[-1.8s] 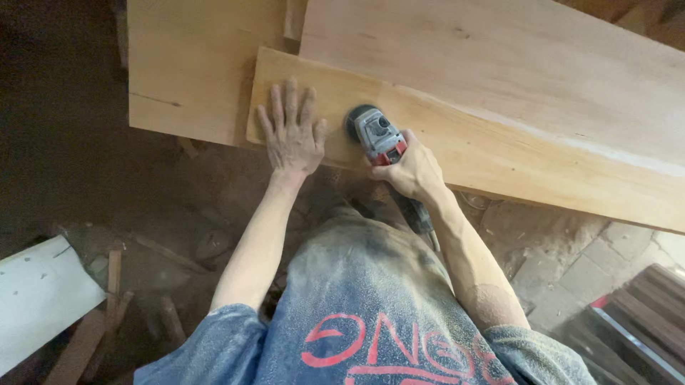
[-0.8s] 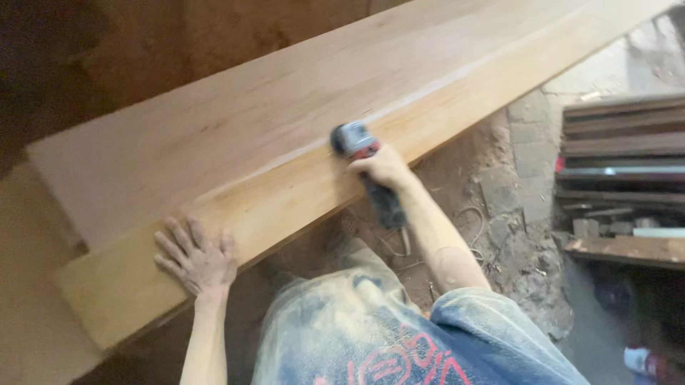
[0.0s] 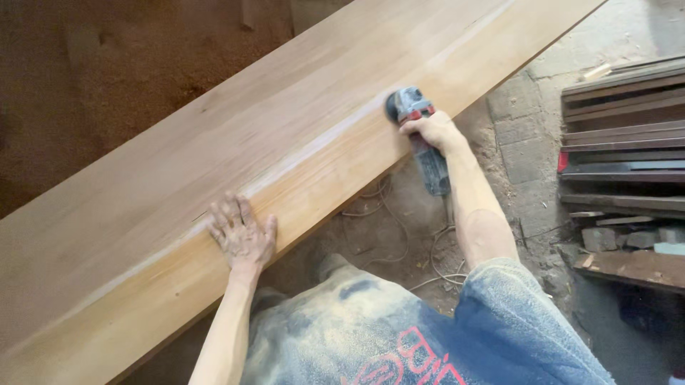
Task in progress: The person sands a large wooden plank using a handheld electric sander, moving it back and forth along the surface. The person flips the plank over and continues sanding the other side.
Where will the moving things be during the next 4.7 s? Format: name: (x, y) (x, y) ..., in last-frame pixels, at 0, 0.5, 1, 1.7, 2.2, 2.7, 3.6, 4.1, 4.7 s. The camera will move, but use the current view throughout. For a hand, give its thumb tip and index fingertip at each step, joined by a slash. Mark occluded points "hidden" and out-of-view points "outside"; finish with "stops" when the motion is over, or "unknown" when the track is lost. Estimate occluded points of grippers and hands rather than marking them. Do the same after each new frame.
grey and red electric sander: (420, 123) (335, 148) (411, 108) (291, 203) (345, 168) (386, 165) (201, 205) (396, 145) (422, 202)
left hand: (273, 220)/(239, 194) (317, 180)/(290, 151) (306, 191)/(291, 163) (235, 236)/(198, 222) (282, 221)/(244, 196) (276, 181)/(246, 156) (208, 230)/(170, 221) (283, 205)/(242, 178) (328, 191)/(298, 162)
right hand: (403, 131)/(412, 126) (332, 161)/(342, 133) (399, 118)/(407, 114) (285, 225)/(291, 189) (334, 190)/(344, 159) (374, 173)/(379, 161) (192, 227)/(210, 185) (383, 159)/(395, 139) (416, 216)/(423, 185)

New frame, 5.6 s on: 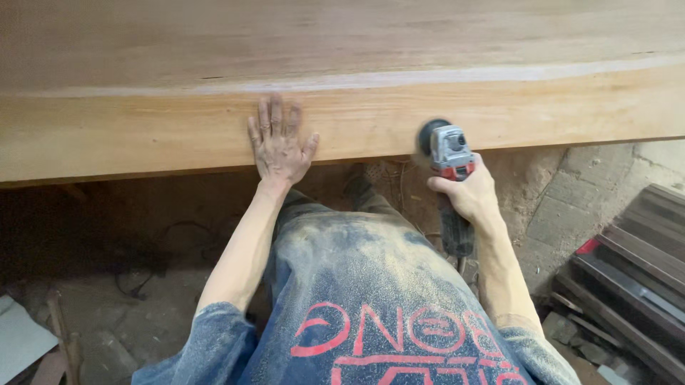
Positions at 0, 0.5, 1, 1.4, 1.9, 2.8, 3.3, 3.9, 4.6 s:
grey and red electric sander: (455, 175) (310, 144) (442, 121) (328, 116) (272, 92) (376, 144) (59, 218) outside outside
left hand: (316, 138)/(297, 102) (255, 133)/(231, 103) (251, 134)/(224, 104) (244, 136)/(215, 103) (234, 130)/(202, 101) (232, 137)/(201, 115) (164, 263)/(147, 223) (63, 263)/(89, 229) (74, 239)/(94, 219)
right hand: (431, 182)/(457, 159) (312, 169)/(333, 134) (438, 124)/(446, 118) (337, 129)/(348, 117) (279, 122)/(307, 92) (426, 114)/(387, 108) (147, 145)/(140, 135) (4, 228)/(34, 175) (58, 164)/(60, 117)

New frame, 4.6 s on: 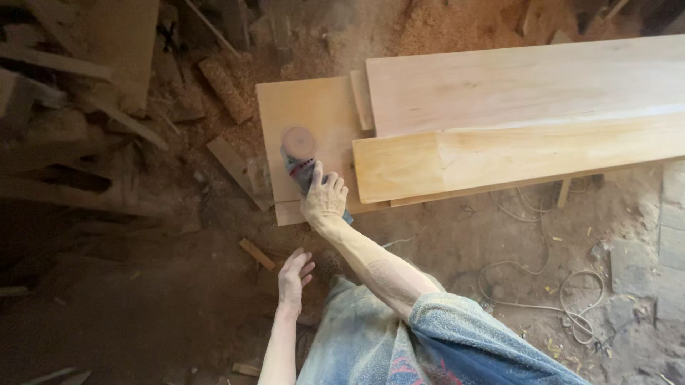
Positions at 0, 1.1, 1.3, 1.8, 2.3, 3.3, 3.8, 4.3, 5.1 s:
grey and red electric sander: (307, 175) (310, 166) (308, 165) (333, 157) (317, 167) (118, 230) stops
large wooden plank with white streak: (578, 110) (578, 110) (578, 110) (578, 110) (578, 110) (593, 116) (584, 121) (578, 102) (448, 121)
left hand: (301, 256)/(301, 249) (312, 240)/(309, 233) (313, 240)/(310, 234) (314, 241)/(311, 235) (319, 233)/(314, 227) (367, 173)/(338, 158) (378, 192)/(348, 172) (454, 206)/(455, 175) (469, 183)/(485, 166)
right hand: (302, 197)/(320, 161) (310, 189)/(327, 151) (308, 188)/(329, 150) (319, 177)/(355, 153) (323, 192)/(350, 170) (456, 188)/(462, 196) (506, 182)/(498, 189) (530, 177)/(519, 182) (554, 179)/(548, 183)

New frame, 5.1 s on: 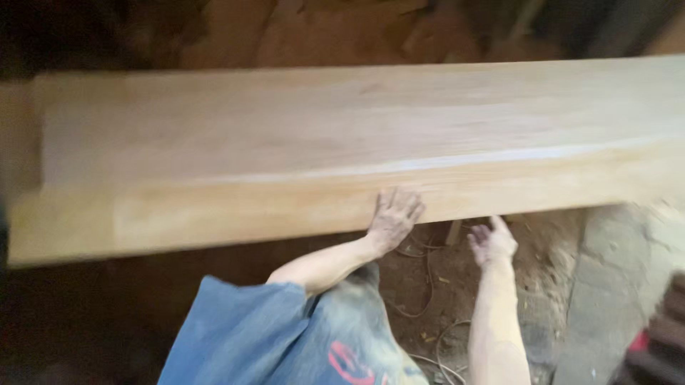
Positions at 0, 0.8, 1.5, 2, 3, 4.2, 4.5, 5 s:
large wooden plank with white streak: (391, 148) (346, 165) (362, 171) (370, 158) (373, 163) (468, 191) (489, 162) (522, 35)
left hand: (405, 218)/(422, 202) (376, 237)/(380, 216) (373, 237)/(385, 212) (366, 229)/(371, 203) (391, 226)/(395, 200) (394, 252)/(416, 222) (405, 228)/(446, 195) outside
right hand: (495, 219)/(492, 220) (504, 211)/(500, 208) (497, 212)/(499, 211) (481, 201)/(477, 197) (491, 199)/(494, 195) (520, 247)/(516, 247) (585, 231)/(584, 230) outside

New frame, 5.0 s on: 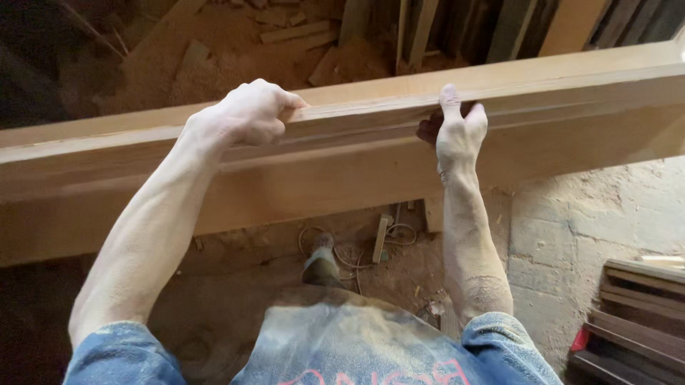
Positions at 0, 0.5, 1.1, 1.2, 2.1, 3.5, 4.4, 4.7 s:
large wooden plank with white streak: (353, 128) (314, 121) (318, 135) (323, 139) (314, 215) (163, 291) (391, 218) (391, 218)
left hand: (275, 125)/(308, 111) (292, 75)/(264, 56) (284, 67)/(258, 61) (285, 77)/(259, 72) (271, 153)/(258, 154) (237, 372)/(213, 360) outside outside
right hand: (452, 85)/(448, 97) (344, 31)/(356, 34) (327, 50)/(341, 47) (327, 66)/(342, 61) (318, 138)/(329, 127) (243, 322)/(243, 281) outside outside

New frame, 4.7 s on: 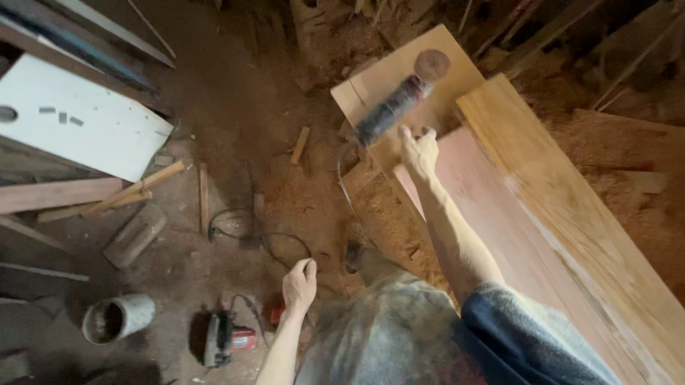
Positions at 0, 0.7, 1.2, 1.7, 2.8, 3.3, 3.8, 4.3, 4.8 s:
grey and red electric sander: (396, 105) (439, 196) (513, 370) outside outside outside outside outside outside
left hand: (312, 257)/(309, 254) (383, 149)/(377, 144) (438, 363)/(433, 364) outside outside outside outside outside outside
right hand: (401, 120)/(426, 120) (428, 225)/(422, 210) (478, 378)/(480, 347) outside outside outside outside outside outside

